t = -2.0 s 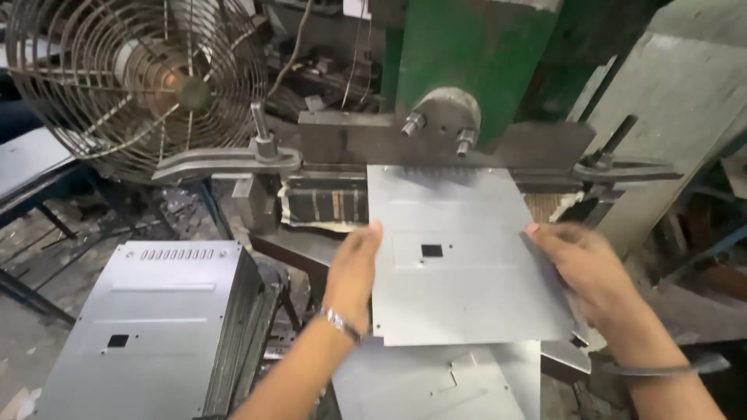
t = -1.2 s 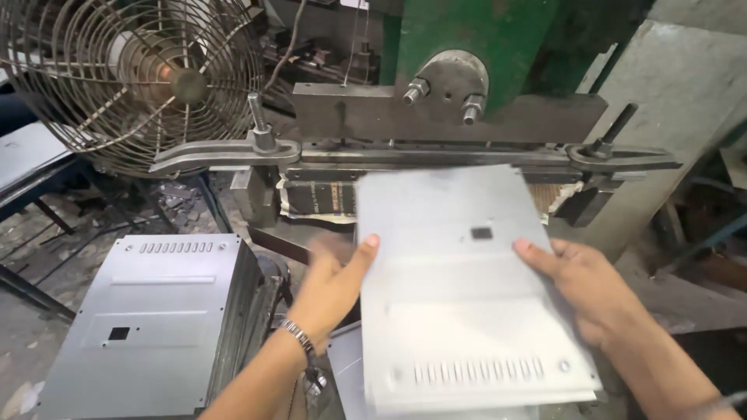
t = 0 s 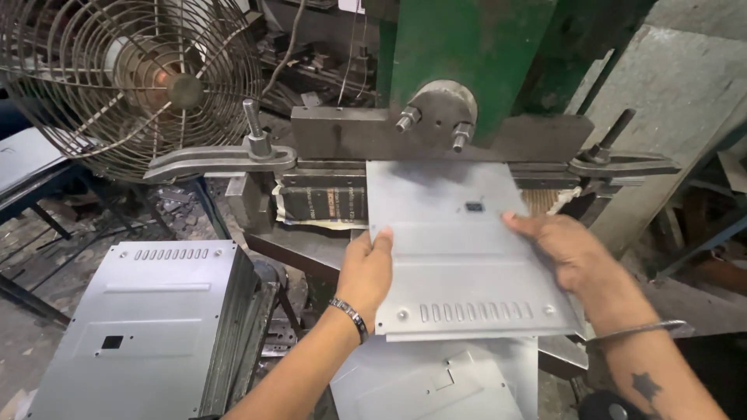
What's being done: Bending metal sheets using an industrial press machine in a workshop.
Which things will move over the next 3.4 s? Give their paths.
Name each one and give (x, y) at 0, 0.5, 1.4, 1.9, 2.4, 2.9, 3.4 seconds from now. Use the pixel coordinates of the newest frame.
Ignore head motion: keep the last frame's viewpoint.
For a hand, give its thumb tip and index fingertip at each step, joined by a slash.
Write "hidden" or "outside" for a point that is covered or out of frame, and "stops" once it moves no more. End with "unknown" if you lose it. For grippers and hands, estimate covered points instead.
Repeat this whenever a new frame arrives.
grey vented metal sheet: (465, 245) (442, 314) (464, 404) (451, 372) (450, 363) (435, 366) (449, 359)
stack of bent metal sheets: (438, 380) (438, 380) (438, 380) (438, 380) (448, 361) (436, 362) (449, 359)
left hand: (386, 234)/(390, 239) (360, 315)/(338, 289) (379, 403)/(400, 381) (373, 397)/(331, 346) (398, 327)/(396, 332) (376, 357)/(369, 342) (396, 333)/(392, 329)
right hand: (506, 217)/(499, 229) (538, 294)/(544, 286) unknown

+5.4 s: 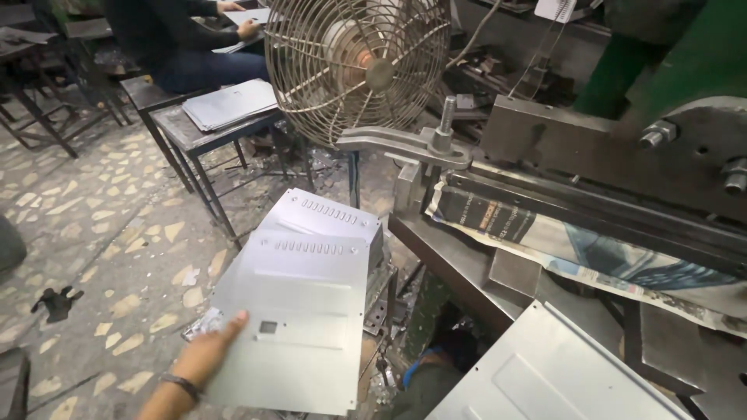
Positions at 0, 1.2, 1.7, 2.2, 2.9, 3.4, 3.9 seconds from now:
grey vented metal sheet: (294, 317) (246, 307) (286, 276) (299, 278) (709, 368) outside outside
left hand: (239, 318)/(216, 329) (228, 250)/(215, 261) (265, 287)/(210, 289) (232, 286)/(224, 290) (541, 287)/(545, 304) (587, 274)/(574, 303) (590, 273)/(580, 294)

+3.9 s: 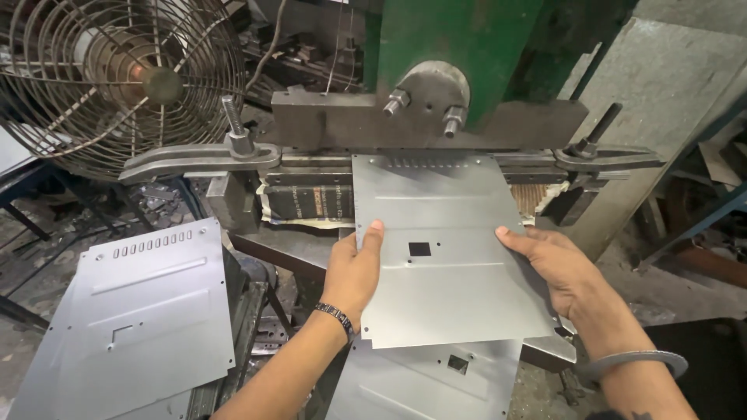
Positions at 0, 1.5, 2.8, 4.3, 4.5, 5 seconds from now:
grey vented metal sheet: (446, 245) (446, 241) (428, 331) (401, 373) stops
grey vented metal sheet: (154, 315) (154, 315) (154, 315) outside (135, 384) (429, 240)
left hand: (378, 223)/(386, 241) (367, 245)/(377, 250) (354, 342)/(328, 306) outside outside/(61, 402) (372, 219)/(381, 225)
right hand: (500, 231)/(493, 241) (507, 243)/(490, 258) (521, 356)/(556, 342) (502, 363)/(525, 363) (473, 340)/(473, 329) (498, 236)/(498, 243)

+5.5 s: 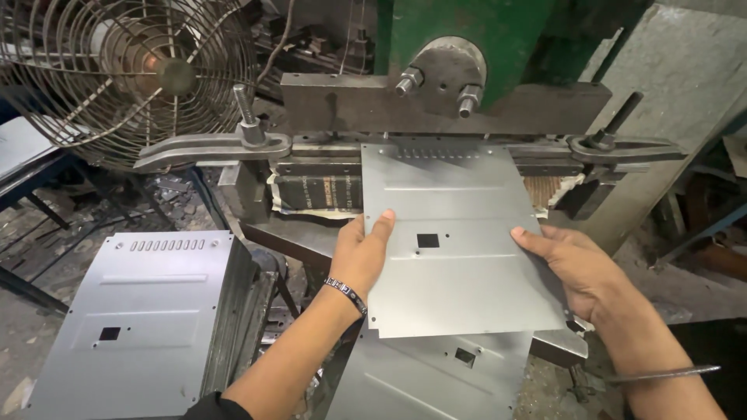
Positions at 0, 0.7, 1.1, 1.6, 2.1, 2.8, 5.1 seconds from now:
grey vented metal sheet: (453, 237) (456, 236) (399, 314) (450, 240) (451, 231) (456, 232) (406, 400)
left hand: (390, 214)/(395, 217) (405, 272)/(405, 268) (333, 315)/(332, 297) (376, 216)/(370, 220) (385, 203)/(396, 214) (385, 216)/(383, 214) (311, 297)/(301, 306)
right hand: (517, 232)/(508, 237) (528, 218)/(557, 192) (443, 315)/(436, 230) (516, 220)/(504, 229) (513, 210)/(505, 223) (528, 223)/(516, 231) unknown

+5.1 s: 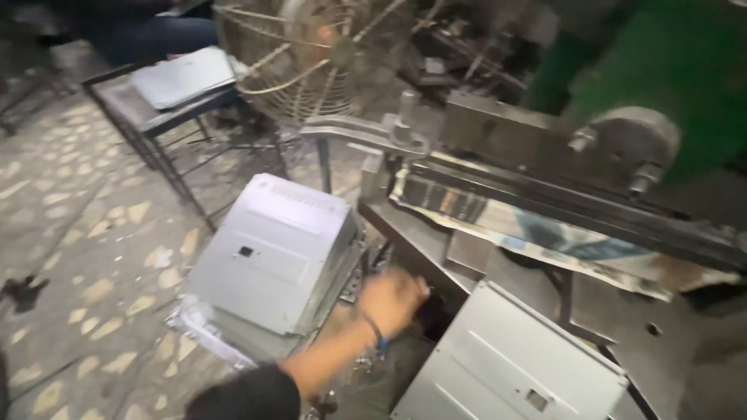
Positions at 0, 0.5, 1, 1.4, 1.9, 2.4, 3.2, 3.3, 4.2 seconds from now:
grey vented metal sheet: (271, 251) (285, 263) (269, 307) (551, 276) (581, 283) (582, 289) (556, 320) (570, 297) (571, 282)
left hand: (419, 283)/(404, 287) (235, 253)/(194, 255) (215, 311)/(204, 329) (476, 261)/(481, 255) (514, 261)/(504, 259) (515, 277)/(517, 271) (493, 268)/(456, 234) (510, 273)/(506, 261) (515, 254)/(518, 251)

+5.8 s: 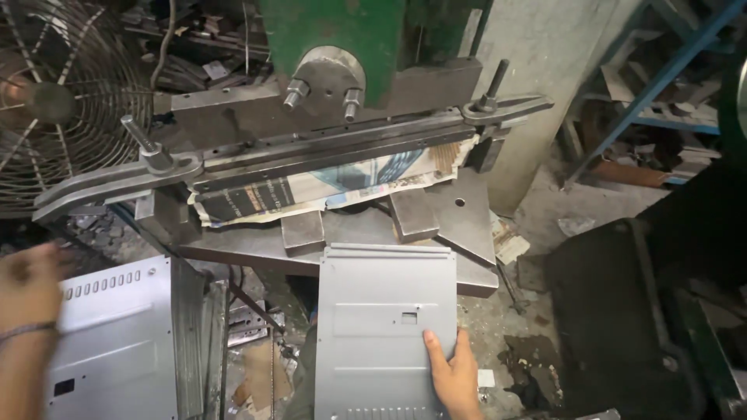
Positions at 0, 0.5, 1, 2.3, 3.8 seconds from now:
grey vented metal sheet: (105, 356) hidden hidden (375, 223) (375, 216)
right hand: (429, 334)/(445, 329) (431, 338)/(452, 328) (401, 295)/(386, 290) (435, 207)/(434, 213) (422, 184)/(420, 193)

